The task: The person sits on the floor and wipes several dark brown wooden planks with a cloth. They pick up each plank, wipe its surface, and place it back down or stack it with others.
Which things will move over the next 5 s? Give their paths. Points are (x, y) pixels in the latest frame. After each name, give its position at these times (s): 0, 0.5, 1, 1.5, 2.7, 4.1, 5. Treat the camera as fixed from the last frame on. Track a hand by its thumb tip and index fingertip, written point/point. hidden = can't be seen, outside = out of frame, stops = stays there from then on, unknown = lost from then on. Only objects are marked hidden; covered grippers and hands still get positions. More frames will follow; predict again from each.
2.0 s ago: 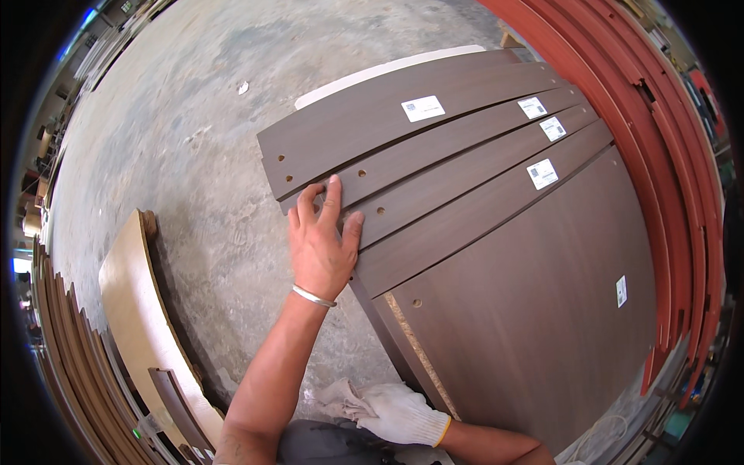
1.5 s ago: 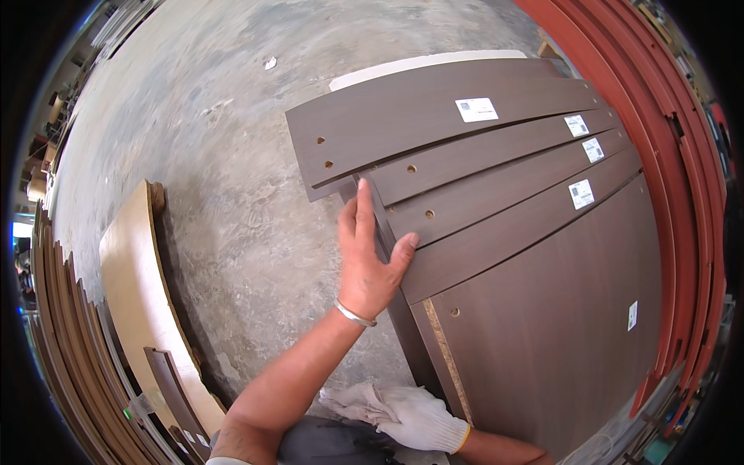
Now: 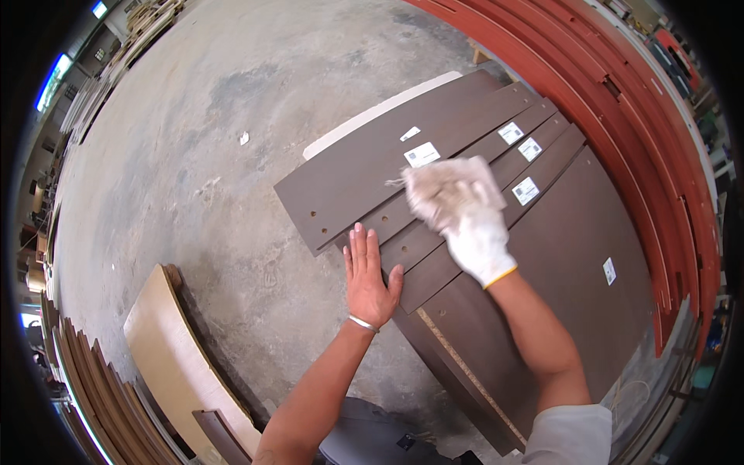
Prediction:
pinkish-white cloth: (448, 186) (458, 167) (399, 192) (392, 199) (365, 219) (368, 212) (488, 134)
right hand: (453, 215)/(456, 194) (453, 196)/(468, 167) (412, 216)/(415, 189) (406, 231)/(404, 197) (386, 250)/(377, 220) (371, 241)/(376, 224) (480, 154)/(493, 143)

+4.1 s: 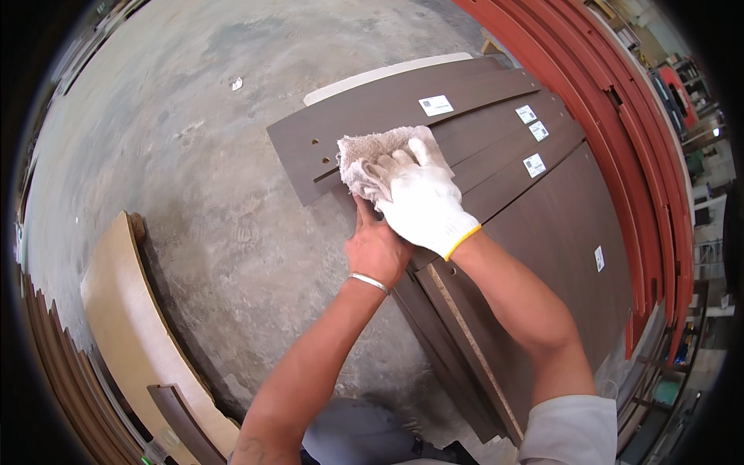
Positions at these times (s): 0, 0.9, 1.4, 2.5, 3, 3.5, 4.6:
pinkish-white cloth: (381, 157) (500, 111) (482, 118) (532, 138) (555, 133) (473, 152) (485, 143)
narrow dark brown plank: (453, 101) (453, 101) (453, 101) (453, 151) (442, 209) (430, 199) (425, 195)
left hand: (408, 234)/(397, 215) (409, 222)/(396, 187) (400, 225)/(390, 189) (393, 233)/(359, 188) (391, 296)/(361, 233) (437, 236)/(419, 191) (435, 234)/(416, 189)
right hand: (381, 187)/(387, 172) (491, 127)/(503, 121) (471, 140)/(481, 121) (540, 145)/(550, 131) (562, 135)/(555, 134) (463, 187)/(467, 159) (467, 169)/(479, 146)

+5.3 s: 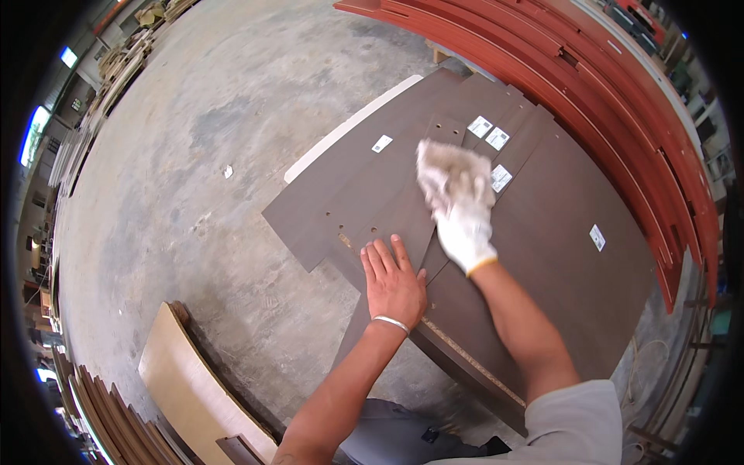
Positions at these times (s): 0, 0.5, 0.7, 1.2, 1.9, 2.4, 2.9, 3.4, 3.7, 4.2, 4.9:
pinkish-white cloth: (452, 172) (467, 125) (449, 176) (528, 197) (522, 197) (553, 204) (551, 203) (548, 202) (547, 201) (539, 193) (435, 291)
narrow dark brown plank: (398, 244) (405, 241) (399, 245) (401, 240) (427, 234) (436, 257) (435, 258) (442, 256) (442, 251) (409, 291) (403, 293)
left hand: (421, 270)/(392, 237) (425, 268)/(396, 235) (421, 268)/(392, 235) (417, 258)/(414, 224) (446, 225)/(464, 203) (462, 248)/(474, 237) (460, 254)/(471, 243) (444, 271)/(458, 255) (406, 309)/(424, 291) (356, 353)/(331, 326) outside
right hand: (435, 206)/(442, 175) (457, 147)/(472, 123) (439, 217)/(448, 176) (513, 221)/(512, 221) (512, 221)/(509, 215) (567, 213)/(560, 204) (565, 210)/(559, 201) (558, 208)/(555, 201) (556, 210)/(552, 202) (536, 204)/(530, 202) (483, 295)/(452, 264)

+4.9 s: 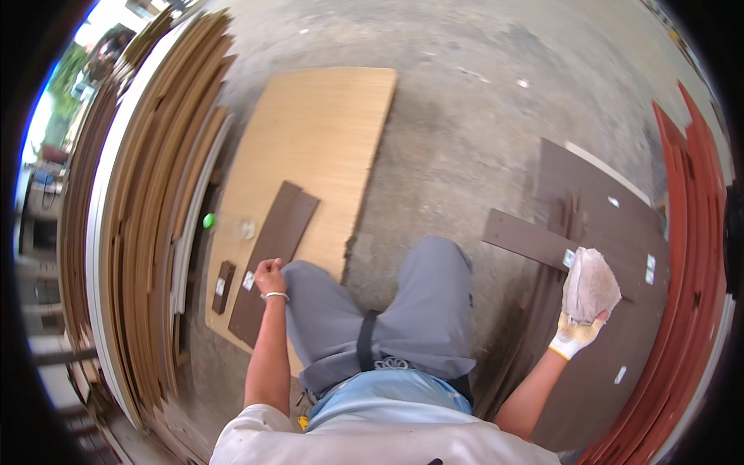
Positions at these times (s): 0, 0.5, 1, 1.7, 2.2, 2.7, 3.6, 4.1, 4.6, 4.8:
pinkish-white cloth: (591, 285) (445, 203) (409, 237) (380, 212) (514, 249) (590, 278) (603, 271) (638, 288) (636, 282) (595, 281)
clear plastic bottle with green cap: (232, 227) (232, 227) (286, 204) (315, 211) (316, 181) (342, 190) stops
left hand: (278, 258)/(277, 262) (246, 245)/(224, 247) (287, 214)/(280, 203) (310, 209)/(314, 203) (329, 190)/(316, 180) (524, 256)/(553, 224) (516, 258)/(551, 232) (517, 264)/(550, 238) stops
right hand: (610, 309)/(606, 285) (473, 220)/(456, 198) (427, 243)/(417, 230) (393, 213)/(380, 203) (548, 272)/(528, 243) (565, 283)/(587, 274) (596, 276)/(606, 272) (620, 279)/(631, 278) (621, 283)/(635, 285) (577, 287)/(594, 278)

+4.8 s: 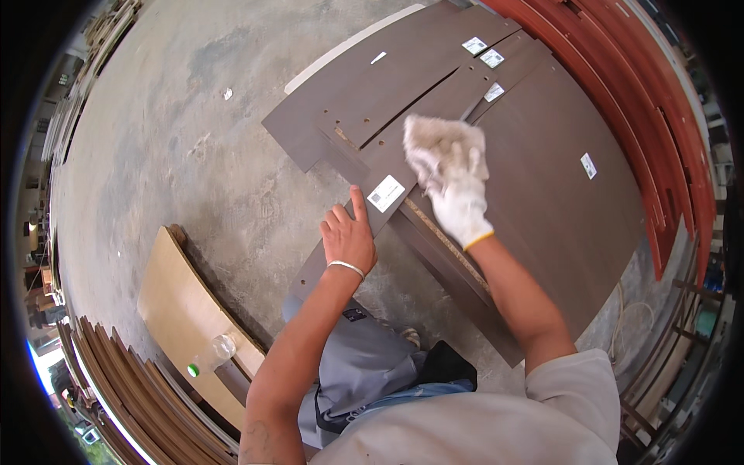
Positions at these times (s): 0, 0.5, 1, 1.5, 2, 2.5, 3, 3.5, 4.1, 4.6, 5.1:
pinkish-white cloth: (443, 148) (430, 159) (462, 124) (488, 91) (461, 130) (460, 127) (466, 127) (458, 136) (458, 128) (489, 90) (442, 170)
narrow dark brown plank: (403, 169) (406, 170) (413, 168) (414, 168) (414, 169) (415, 170) (422, 171) (413, 174) (410, 175) (418, 176) (418, 178)
left hand: (360, 235)/(352, 188) (356, 238)/(347, 190) (357, 243)/(346, 192) (363, 239)/(354, 192) (364, 238)/(355, 190) (367, 239)/(357, 191) (374, 242)/(362, 193) (371, 242)/(359, 196) (371, 244)/(359, 197) (372, 248)/(360, 199) (369, 256)/(356, 202)
right hand: (433, 179)/(440, 146) (425, 189)/(425, 156) (449, 142)/(458, 118) (470, 113)/(484, 91) (442, 168)/(452, 138) (435, 168)/(447, 138) (448, 161)/(454, 132) (440, 170)/(449, 142) (449, 164)/(458, 133) (480, 116)/(491, 89) (436, 203)/(434, 170)

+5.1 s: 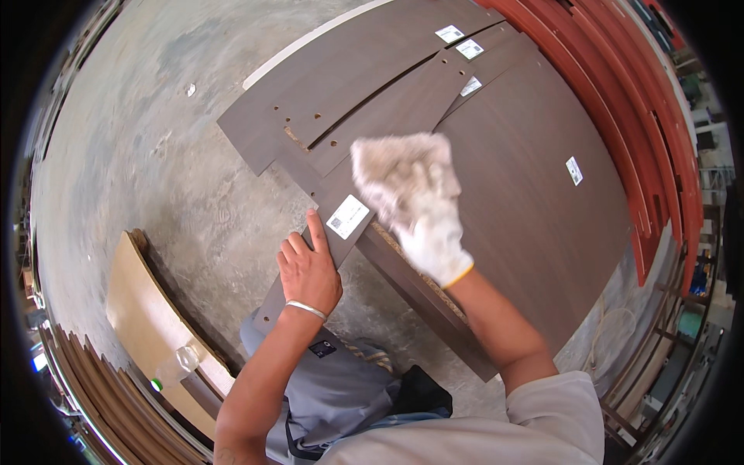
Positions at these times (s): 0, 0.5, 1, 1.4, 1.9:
pinkish-white cloth: (402, 174) (462, 82) (403, 177) (433, 122) (387, 204)
right hand: (395, 212)/(392, 175) (451, 105)/(464, 78) (388, 214)/(388, 179) (422, 148)/(430, 120) (375, 234)/(374, 209)

